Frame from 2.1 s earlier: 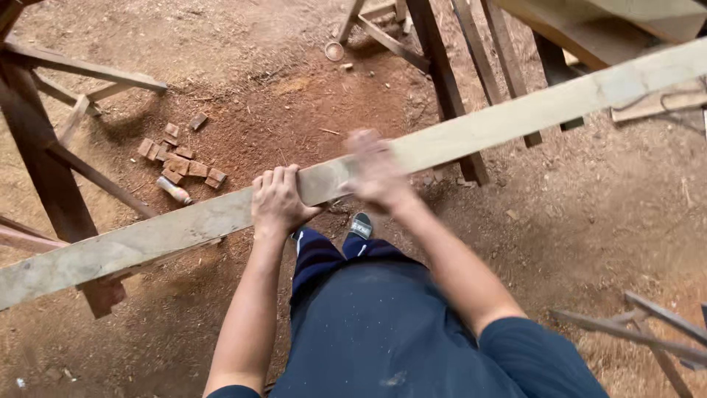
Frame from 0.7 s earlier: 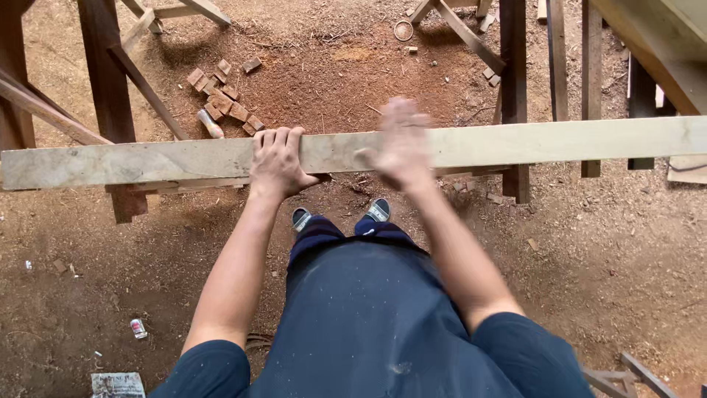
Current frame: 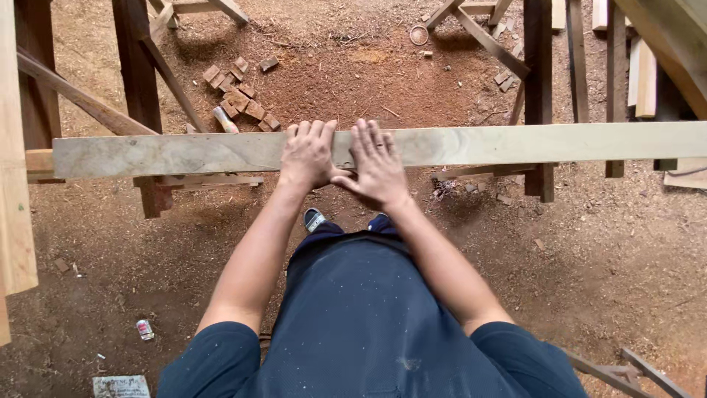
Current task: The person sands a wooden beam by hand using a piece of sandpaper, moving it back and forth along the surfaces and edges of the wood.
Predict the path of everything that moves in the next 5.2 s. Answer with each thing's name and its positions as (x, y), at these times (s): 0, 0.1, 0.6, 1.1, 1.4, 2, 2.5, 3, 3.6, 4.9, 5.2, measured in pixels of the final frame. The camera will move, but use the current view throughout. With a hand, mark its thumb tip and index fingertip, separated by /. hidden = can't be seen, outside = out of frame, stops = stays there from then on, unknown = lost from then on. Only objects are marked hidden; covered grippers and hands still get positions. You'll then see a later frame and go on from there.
folded piece of sandpaper: (373, 149) (402, 145) (400, 148) (374, 148) (437, 139) (398, 135) (432, 148) (479, 157) (440, 143) (377, 154) (328, 147)
left hand: (354, 177)/(329, 123) (350, 177)/(326, 124) (351, 172)/(326, 131) (349, 167)/(326, 130) (350, 177)/(325, 132) (344, 174)/(324, 131) (343, 181)/(321, 131) (345, 182)/(321, 136) (345, 178)/(326, 134) (277, 185)/(254, 125) (283, 186)/(257, 132)
right hand: (343, 174)/(367, 124) (370, 158)/(391, 117) (367, 159)/(399, 123) (347, 164)/(369, 119) (395, 122)/(443, 96) (357, 140)/(390, 100) (399, 162)/(431, 121) (427, 177)/(479, 137) (390, 153)/(426, 110) (337, 170)/(365, 126) (289, 167)/(318, 117)

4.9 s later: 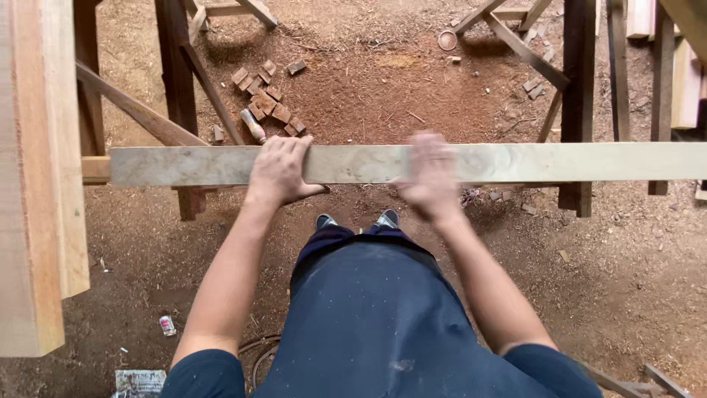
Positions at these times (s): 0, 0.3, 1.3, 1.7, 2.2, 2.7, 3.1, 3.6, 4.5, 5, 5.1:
folded piece of sandpaper: (431, 164) (380, 156) (344, 151) (392, 141) (414, 144) (395, 141) (423, 149) (427, 143) (401, 155) (335, 154) (334, 163)
left hand: (327, 192)/(308, 133) (334, 193)/(310, 140) (326, 167)/(310, 135) (333, 179)/(312, 137) (335, 186)/(312, 140) (332, 180)/(312, 140) (334, 186)/(310, 141) (332, 185)/(307, 136) (332, 185)/(308, 139) (332, 176)/(319, 121) (337, 194)/(327, 128)
right hand: (390, 179)/(420, 135) (341, 174)/(370, 126) (315, 172)/(346, 125) (349, 147)/(391, 111) (370, 151)/(413, 112) (350, 152)/(385, 117) (364, 152)/(404, 116) (369, 140)/(415, 107) (357, 167)/(391, 124) (311, 166)/(332, 119) (351, 153)/(354, 111)

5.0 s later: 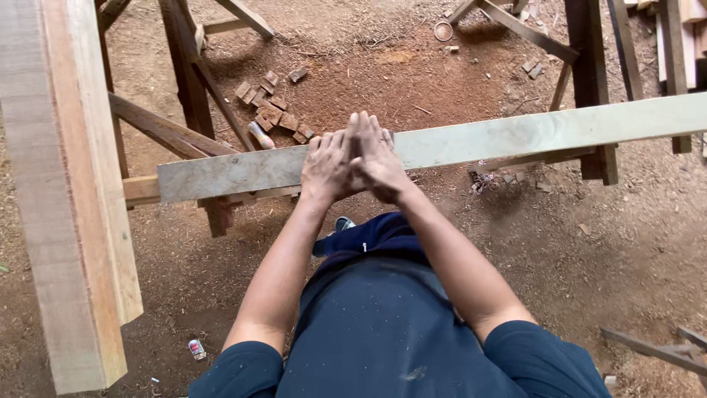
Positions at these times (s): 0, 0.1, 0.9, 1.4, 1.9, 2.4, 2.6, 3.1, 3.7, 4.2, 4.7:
folded piece of sandpaper: (373, 148) (377, 156) (363, 154) (325, 172) (296, 172) (346, 164) (392, 153) (328, 155) (362, 145) (343, 155) (333, 151)
left hand: (367, 171)/(352, 117) (375, 188)/(363, 123) (389, 178)/(371, 137) (353, 163)/(327, 143) (336, 162)/(321, 142) (372, 168)/(358, 148) (394, 165)/(393, 159) (361, 150)/(353, 137) (384, 149)/(378, 137) (368, 160)/(352, 141) (344, 166)/(337, 150)
right hand: (354, 162)/(365, 114) (398, 143)/(388, 103) (418, 135)/(420, 128) (442, 125)/(452, 126) (448, 127)/(449, 125) (452, 120)/(455, 124) (454, 121)/(455, 123) (461, 115)/(462, 119) (462, 116)/(466, 119) (455, 116)/(453, 111) (374, 129)/(380, 136)

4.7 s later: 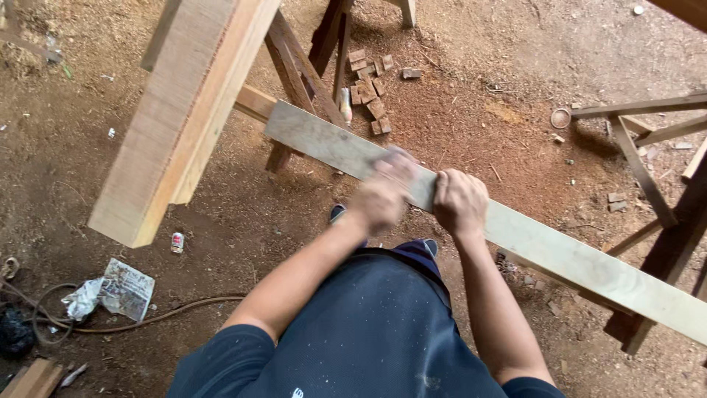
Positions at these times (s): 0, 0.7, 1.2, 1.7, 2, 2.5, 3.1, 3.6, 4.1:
folded piece of sandpaper: (395, 167) (331, 136) (276, 123) (336, 134) (304, 127) (296, 119) (364, 138) (285, 109) (303, 112)
left hand: (396, 186)/(398, 168) (351, 151)/(352, 127) (312, 133)/(314, 112) (353, 155)/(363, 152) (334, 140)/(342, 133) (333, 126)/(336, 111) (364, 146)/(368, 159) (320, 109)/(319, 126) (326, 117)/(328, 114)
right hand: (443, 172)/(443, 181) (442, 171)/(444, 168) (445, 176)/(447, 171) (447, 176)/(448, 171) (418, 203)/(442, 164) (415, 209)/(442, 159) stops

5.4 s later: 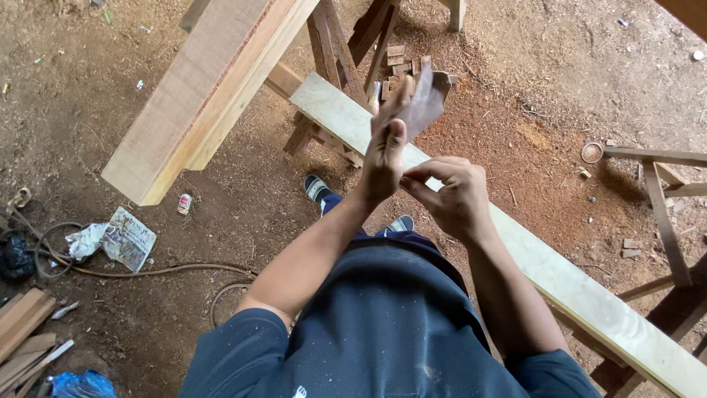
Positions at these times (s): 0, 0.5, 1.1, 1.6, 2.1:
folded piece of sandpaper: (423, 104) (463, 142) (447, 130) (445, 108) (461, 98)
left hand: (397, 123)/(405, 84) (432, 151)/(453, 123) (406, 121)/(430, 102) (409, 136)/(415, 94) (387, 106)/(423, 70)
right hand: (405, 183)/(408, 176) (431, 209)/(433, 204) (411, 185)/(413, 171) (421, 191)/(425, 191) (425, 209)/(434, 201)

